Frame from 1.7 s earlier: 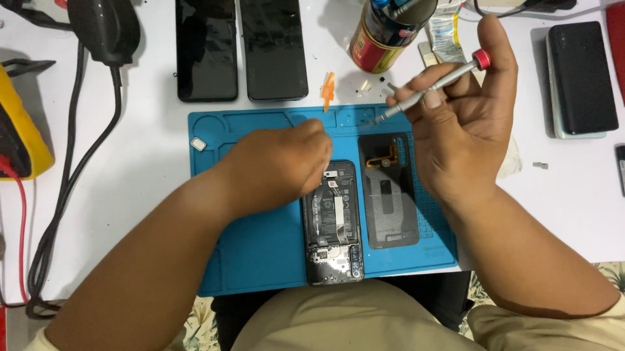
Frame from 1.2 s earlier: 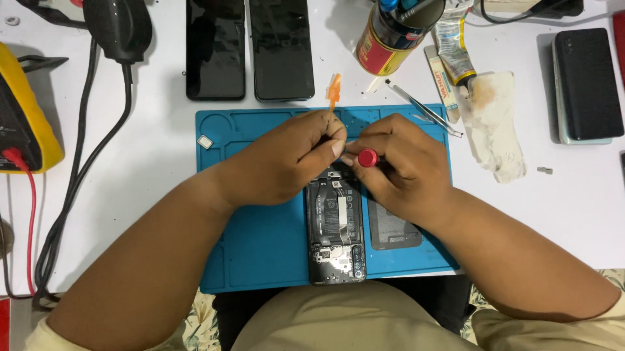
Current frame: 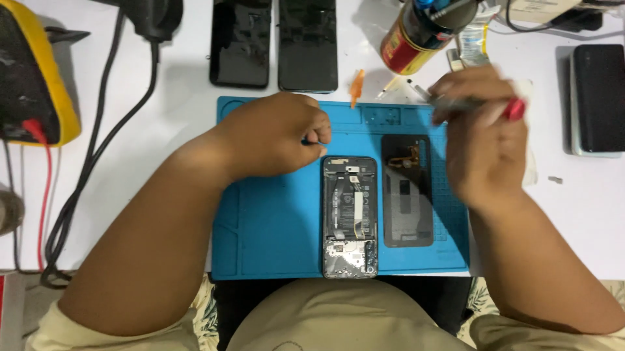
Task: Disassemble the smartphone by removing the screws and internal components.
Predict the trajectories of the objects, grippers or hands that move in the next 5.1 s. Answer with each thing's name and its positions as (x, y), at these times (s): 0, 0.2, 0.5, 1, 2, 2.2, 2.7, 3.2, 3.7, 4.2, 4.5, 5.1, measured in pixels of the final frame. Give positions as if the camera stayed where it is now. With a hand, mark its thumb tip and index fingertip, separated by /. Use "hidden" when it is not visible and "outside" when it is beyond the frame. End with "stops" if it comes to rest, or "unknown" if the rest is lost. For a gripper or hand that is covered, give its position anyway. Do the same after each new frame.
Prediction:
silver screwdriver with red cap: (467, 104) (396, 140) (373, 147) (358, 154) hidden hidden hidden (355, 138) (352, 145) (349, 153) (346, 159) hidden
left hand: (316, 148)/(319, 151) (309, 152)/(311, 165) (313, 155)/(317, 168) (316, 160)/(312, 170) (328, 148)/(283, 144) (315, 159)/(305, 166) (319, 159)/(321, 165) (315, 157)/(322, 167) (318, 158)/(323, 166) (313, 157)/(323, 167) (317, 160)/(328, 159) (319, 159)/(327, 161)
right hand: (495, 106)/(450, 104) (380, 148)/(388, 118) (363, 155)/(382, 111) (336, 166)/(349, 134) (340, 156)/(313, 131) (329, 167)/(315, 145) (342, 159)/(334, 125) (351, 144)/(339, 106) (354, 156)/(340, 109) (348, 165)/(339, 133) (342, 176)/(329, 136) (352, 162)/(328, 136)

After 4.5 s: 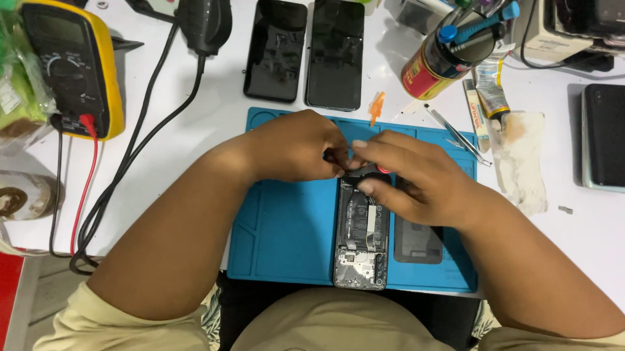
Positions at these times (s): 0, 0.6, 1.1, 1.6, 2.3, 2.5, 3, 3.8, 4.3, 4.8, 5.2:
silver screwdriver with red cap: (369, 170) hidden hidden (376, 160) (416, 127) (460, 104) (489, 82) (389, 158) (372, 168) hidden hidden
left hand: (338, 171)/(347, 171) (339, 170)/(346, 173) (337, 172)/(344, 174) (335, 174)/(322, 175) (362, 179)/(362, 172) (370, 164)/(370, 164) (397, 139)/(388, 143) (341, 177)/(345, 178) (338, 177)/(339, 174) (335, 173)/(343, 180) (329, 173)/(332, 177)
right hand: (363, 186)/(356, 147) (374, 174)/(354, 147) (366, 178)/(364, 144) (373, 172)/(370, 132) (408, 143)/(438, 69) (444, 118)/(505, 37) (481, 88)/(556, 26) (379, 175)/(389, 124) (364, 182)/(369, 143) (357, 178)/(341, 179) (359, 181)/(340, 174)

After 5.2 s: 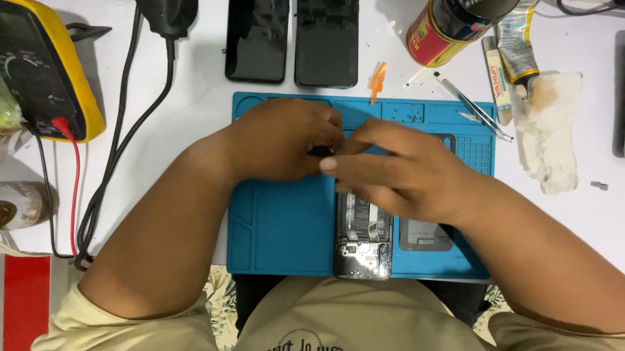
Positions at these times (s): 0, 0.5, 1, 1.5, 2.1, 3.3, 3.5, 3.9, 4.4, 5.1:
silver screwdriver with red cap: hidden hidden hidden hidden hidden (442, 72) (505, 60) (473, 102) (398, 160) (423, 111)
left hand: (325, 160)/(329, 163) (336, 160)/(331, 160) (337, 159)/(329, 162) (334, 160)/(331, 162) (336, 161)/(342, 160) (334, 165)/(333, 170) (330, 164)/(310, 171) (343, 154)/(339, 165) (383, 142)/(374, 161) (348, 170)/(338, 168)
right hand: (352, 174)/(328, 170) (369, 163)/(346, 144) (359, 177)/(345, 151) (369, 165)/(344, 161) (353, 171)/(346, 170) (436, 87)/outside (497, 65)/outside (478, 124)/(463, 81) (399, 148)/(398, 144) (420, 115)/(427, 114)

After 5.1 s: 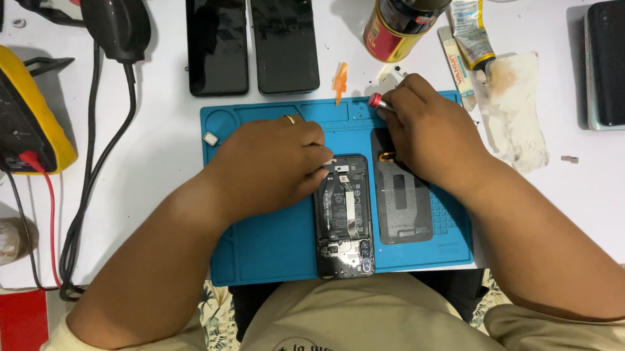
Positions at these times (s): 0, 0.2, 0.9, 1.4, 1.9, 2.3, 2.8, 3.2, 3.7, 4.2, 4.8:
silver screwdriver with red cap: (387, 106) (392, 102) (408, 108) (394, 130) (370, 165) (364, 181) (368, 178) (431, 103) (411, 111) (446, 97) (386, 130)
small black and silver speaker module: (342, 166) (342, 166) (342, 166) (342, 166) (342, 166) (342, 166) (343, 164) (351, 148) (363, 125) (403, 112) (345, 142)
left hand: (320, 171)/(311, 171) (297, 170)/(308, 180) (303, 173)/(309, 189) (310, 168)/(312, 184) (316, 165)/(316, 182) (307, 168)/(310, 184) (303, 169)/(313, 174) (308, 162)/(321, 158) (330, 130)/(338, 121) (319, 132)/(323, 125) (327, 143)/(333, 131)
right hand: (385, 110)/(392, 109) (392, 108)/(391, 100) (402, 112)/(403, 101) (388, 136)/(390, 130) (365, 174)/(358, 156) (369, 176)/(358, 155) (372, 179)/(357, 154) (408, 105)/(399, 103) (397, 123)/(411, 132) (434, 107)/(459, 119) (371, 134)/(377, 136)

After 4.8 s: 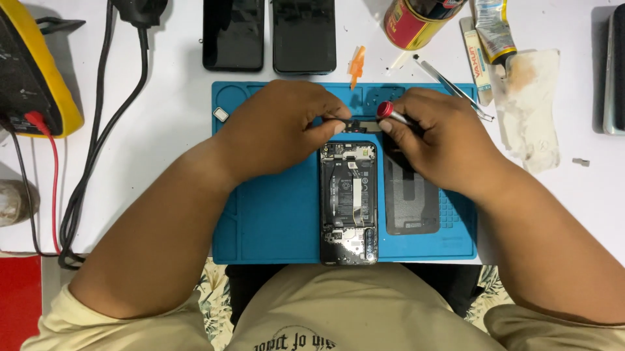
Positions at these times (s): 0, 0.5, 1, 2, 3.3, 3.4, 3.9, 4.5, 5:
silver screwdriver with red cap: (400, 118) (421, 100) (411, 176) (364, 217) (467, 146) (466, 144) (450, 139) stops
opened smartphone with exposed battery: (349, 203) (349, 203) (349, 203) (349, 202) (347, 186) (344, 180) (371, 193) (360, 208) (358, 210)
small black and silver speaker module: (358, 127) (348, 124) stops
black and silver motherboard cover: (349, 245) (349, 245) (349, 245) (349, 245) (382, 201) (383, 167) (369, 144) (365, 164) (362, 165)
left hand: (340, 126)/(347, 115) (328, 122)/(330, 124) (330, 173)/(343, 160) (327, 177)/(336, 156) (334, 230)/(329, 174) (356, 208)/(334, 170) (384, 195)/(411, 171) (369, 214)/(398, 195) (366, 211)/(397, 193)
right hand: (385, 121)/(390, 124) (403, 104)/(406, 99) (393, 211)/(384, 183) (362, 272)/(376, 227) (478, 168)/(472, 126) (476, 169)/(472, 125) (460, 165)/(460, 117) (387, 198)/(384, 132) (388, 194)/(384, 139)

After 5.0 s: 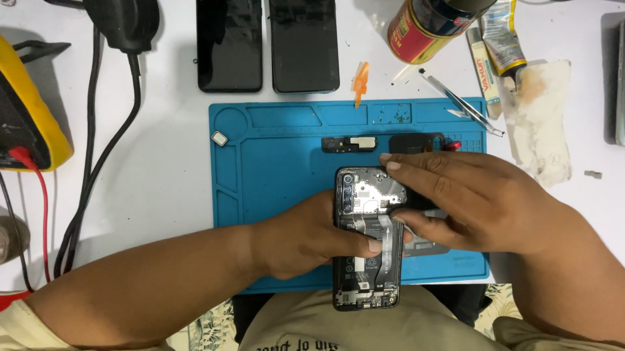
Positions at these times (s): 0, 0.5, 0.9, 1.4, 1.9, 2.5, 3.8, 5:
opened smartphone with exposed battery: (368, 239) (366, 236) (365, 237) (368, 238) (369, 252) (372, 248) (367, 221) (366, 220)
black and silver motherboard cover: (371, 192) (366, 188) (370, 189) (434, 115) (362, 128) (347, 136) stops
left hand: (378, 245)/(408, 220) (377, 244)/(401, 218) (376, 246)/(403, 222) (377, 246)/(406, 218) (383, 260)/(408, 244) (385, 253)/(411, 227) (378, 229)/(412, 182) (376, 228)/(397, 189)
right hand: (399, 222)/(395, 168) (395, 223)/(384, 180) (396, 216)/(392, 179) (480, 108)/(468, 102) (399, 122)/(390, 112) (387, 123)/(378, 109) (458, 213)/(367, 177) (412, 207)/(383, 194)

